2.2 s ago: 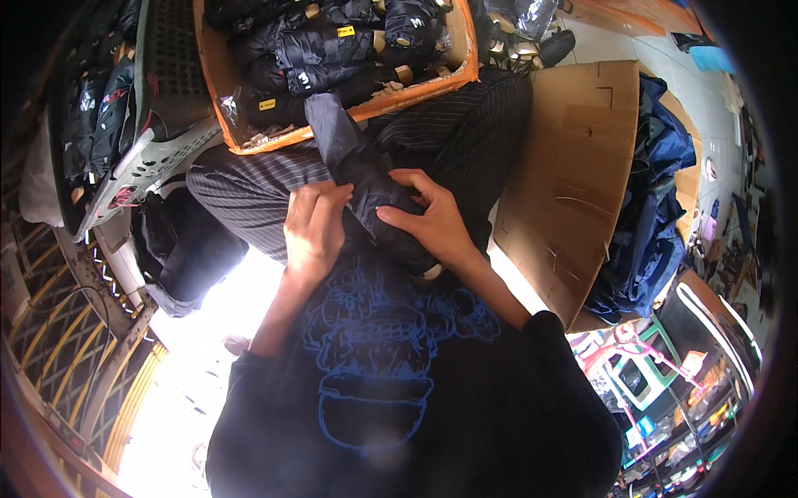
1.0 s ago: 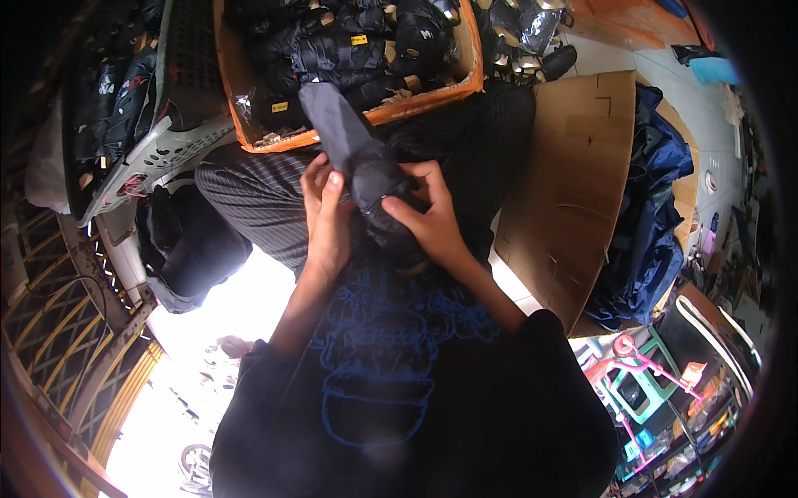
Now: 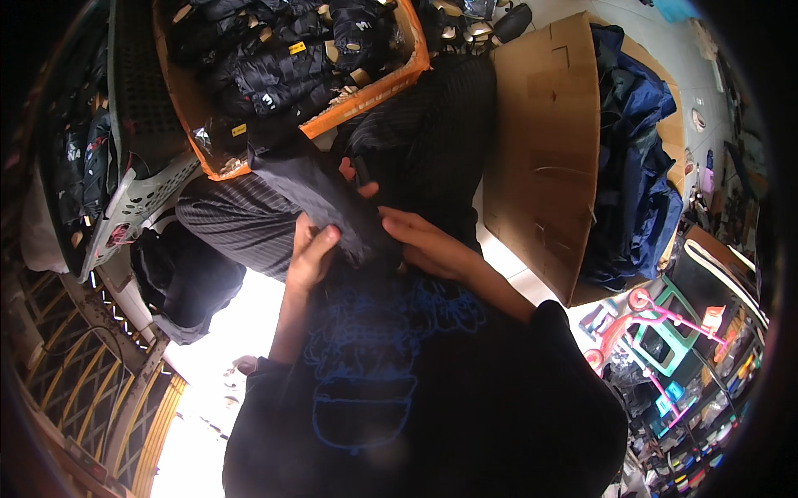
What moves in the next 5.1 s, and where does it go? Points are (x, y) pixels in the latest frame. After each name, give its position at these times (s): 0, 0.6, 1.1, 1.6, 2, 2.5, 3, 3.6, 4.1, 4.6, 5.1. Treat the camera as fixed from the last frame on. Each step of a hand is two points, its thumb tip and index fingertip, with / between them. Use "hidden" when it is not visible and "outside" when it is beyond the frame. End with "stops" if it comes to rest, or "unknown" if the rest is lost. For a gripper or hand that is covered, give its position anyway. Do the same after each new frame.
folded black umbrella: (364, 239) (347, 223) (363, 202) (370, 197) (363, 192) (343, 197) (335, 202) (308, 172) (299, 162) (445, 38) (427, 1)
black umbrella sleeve: (318, 187) (301, 149) (318, 135) (331, 121) (318, 124) (282, 121) (267, 140) (259, 136) (273, 123) (445, 28) outside
left hand: (334, 232)/(345, 166) (300, 175)/(316, 150) (334, 205)/(323, 181) (339, 184)/(334, 177) (318, 183)/(285, 144) (322, 155)/(319, 133) (279, 190)/(312, 143) (325, 173)/(329, 144) (349, 175)/(338, 145) (353, 172)/(336, 131) (288, 133)/(282, 118)
right hand: (382, 221)/(361, 211) (345, 221)/(337, 206) (353, 200)/(352, 195) (360, 192)/(367, 187) (352, 191)/(361, 181) (339, 197)/(342, 197) (336, 203)/(341, 184) (336, 193)/(334, 167) (340, 208)/(334, 185) (439, 50)/(467, 38) (436, 27)/(448, 3)

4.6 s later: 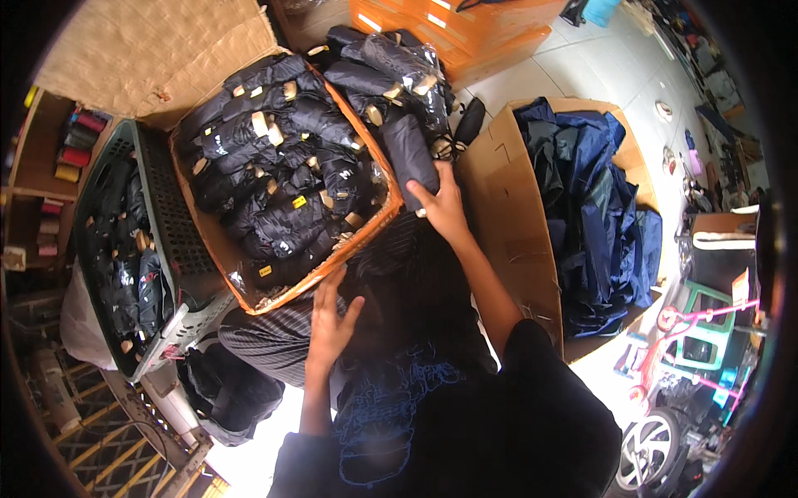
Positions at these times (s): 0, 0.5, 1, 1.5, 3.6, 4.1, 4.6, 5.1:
folded black umbrella: (413, 168) (393, 134) (389, 141) stops
black umbrella sleeve: (410, 159) (390, 129) (385, 137) stops
left hand: (361, 301)/(342, 269) (306, 274)/(299, 262) (293, 237)/(273, 219) (323, 249)/(299, 223) (522, 267)/(506, 259) (522, 269)/(506, 261) (505, 304)/(508, 301) (564, 270)/(557, 262)
right hand: (409, 183)/(430, 162) (406, 156)/(410, 131) (369, 195)/(366, 178) (343, 178)/(364, 158) (621, 233)/(619, 199) (561, 248)/(565, 244) (548, 243)/(535, 231) (626, 195)/(616, 182)

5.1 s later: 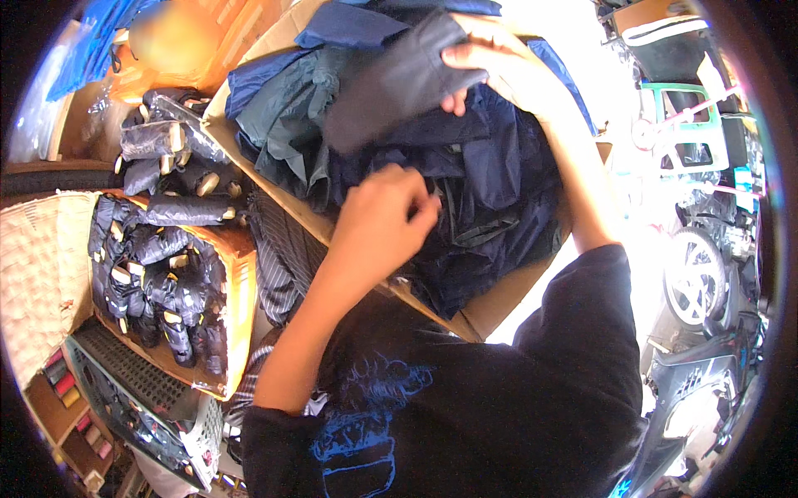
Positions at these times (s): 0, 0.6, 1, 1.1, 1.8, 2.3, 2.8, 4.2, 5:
black umbrella sleeve: (399, 82) (217, 209) (286, 321) stops
black umbrella sleeve: hidden hidden hidden hidden hidden hidden hidden (302, 119) (282, 332)
left hand: (427, 210)/(411, 207) (227, 203)/(218, 191) (266, 272)/(260, 266) (286, 221)/(282, 214) (375, 234)/(382, 229) (376, 242)/(391, 228) (381, 237)/(381, 231) (288, 103)/(278, 92) (374, 162)/(360, 151)
right hand: (443, 54)/(420, 47) (418, 152)/(382, 121) (393, 145)/(377, 126) (376, 141)/(355, 119) (395, 157)/(367, 139) (387, 150)/(365, 134) (386, 148)/(381, 134) (375, 77)/(355, 69) (427, 123)/(421, 103)

